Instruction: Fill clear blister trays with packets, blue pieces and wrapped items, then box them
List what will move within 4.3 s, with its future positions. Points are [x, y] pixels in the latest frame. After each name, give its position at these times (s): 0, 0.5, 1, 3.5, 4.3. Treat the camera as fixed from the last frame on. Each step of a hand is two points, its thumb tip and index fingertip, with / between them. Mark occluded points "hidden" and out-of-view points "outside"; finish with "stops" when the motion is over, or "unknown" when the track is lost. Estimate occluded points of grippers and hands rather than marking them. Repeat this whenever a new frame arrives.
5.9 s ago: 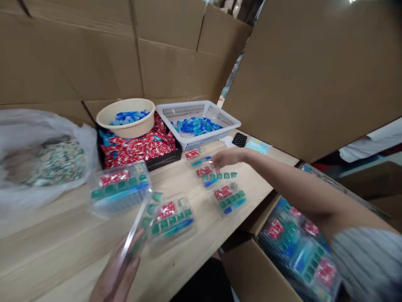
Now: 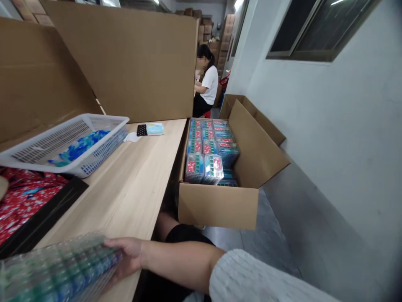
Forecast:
stack of filled blister trays: [60, 270] [200, 141] [242, 140] [233, 155] [233, 157]
right hand: [103, 241]/[88, 264] [231, 156]/[209, 151] [262, 161]/[246, 155] [223, 180]/[224, 180] [225, 189]/[227, 187]

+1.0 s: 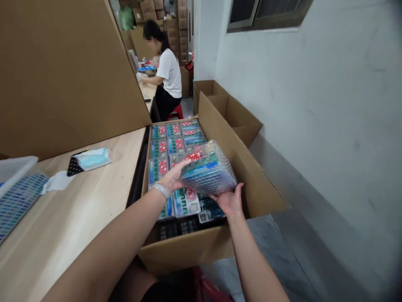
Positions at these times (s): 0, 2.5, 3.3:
left hand: [192, 161]/[197, 165] [204, 187]/[210, 178] [184, 210]/[194, 189]
right hand: [242, 184]/[222, 177] [203, 203]/[205, 201] [208, 214]/[210, 210]

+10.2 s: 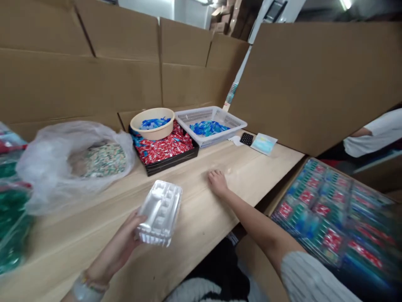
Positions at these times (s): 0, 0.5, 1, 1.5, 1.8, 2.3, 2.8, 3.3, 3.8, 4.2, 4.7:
stack of empty clear trays: [160, 212] [186, 188] [186, 190] [187, 193] [180, 189] [183, 188] [183, 186] [180, 201] [182, 197] [174, 196] [176, 194]
clear blister tray: [218, 174] [216, 161] stops
clear blister tray: hidden hidden hidden hidden [238, 185] [228, 161] [229, 173] [230, 174] [230, 174] [230, 174] [235, 187]
left hand: [144, 217]/[149, 210] [169, 194]/[185, 178] [192, 191]/[180, 172] [195, 192]/[183, 171] [188, 187]/[177, 169] [190, 188]/[182, 169] [191, 186]/[181, 169] [169, 219]/[189, 193] [165, 192]/[170, 193] [185, 195]/[169, 174] [225, 191]/[233, 186]
right hand: [210, 179]/[208, 177] [204, 175]/[200, 167] [194, 185]/[196, 193] [191, 188]/[195, 191] [240, 187]/[242, 191] [195, 179]/[197, 183] [230, 180]/[234, 176] [194, 230]/[195, 203] [186, 189]/[183, 179] [189, 184]/[186, 182] [249, 202]/[242, 201]

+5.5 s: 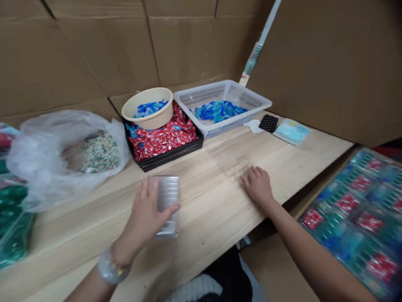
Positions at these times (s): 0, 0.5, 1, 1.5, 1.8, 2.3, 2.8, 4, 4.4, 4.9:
stack of empty clear trays: [165, 206] [161, 204] [157, 207] [167, 202] [159, 204] [137, 211] [135, 211] [129, 248] [129, 249] [121, 249]
clear blister tray: hidden hidden [247, 204] [254, 194] stops
left hand: [172, 201]/[155, 178] [176, 207]/[155, 179] [169, 203]/[153, 179] [176, 207]/[162, 179] [173, 210]/[158, 179] [146, 207]/[134, 185] [147, 209]/[131, 184] [143, 243]/[131, 207] [141, 249]/[131, 209] [131, 239]/[124, 206]
right hand: [243, 176]/[247, 169] [172, 196]/[177, 197] [258, 209]/[259, 213] [194, 199]/[198, 195] [168, 196]/[173, 196] [209, 185]/[211, 188] [141, 199]/[147, 199] [135, 235]/[145, 230] [137, 233]/[143, 234] [251, 253]/[254, 257]

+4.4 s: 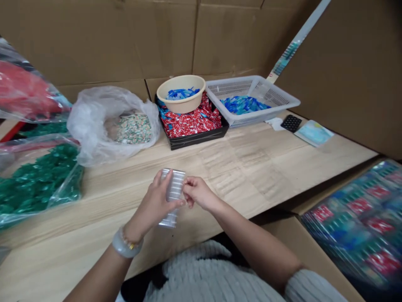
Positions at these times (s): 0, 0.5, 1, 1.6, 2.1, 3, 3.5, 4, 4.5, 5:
stack of empty clear trays: [171, 197] [163, 197] [159, 202] [133, 203] [129, 209] [121, 216] [120, 217] [106, 227] [110, 234] [106, 235]
clear blister tray: hidden hidden hidden [175, 196] [183, 162] stops
clear blister tray: hidden hidden hidden hidden hidden [188, 189] [184, 182] stops
clear blister tray: hidden hidden hidden hidden hidden hidden hidden [165, 225] [186, 230] [162, 229]
left hand: [181, 199]/[171, 170] [171, 192]/[164, 168] [171, 200]/[159, 173] [146, 197]/[134, 174] [144, 206]/[131, 178] [132, 207]/[118, 185] [134, 213]/[119, 185] [120, 211]/[110, 188] [128, 221]/[115, 194] [124, 228]/[111, 196]
right hand: [178, 187]/[183, 188] [269, 218]/[270, 224] [181, 191]/[185, 189] [179, 185]/[183, 188] [154, 191]/[160, 190] [202, 202]/[205, 204] [124, 199]/[132, 200] [182, 216]/[188, 221] [191, 239]/[195, 245] [112, 215]/[122, 213]

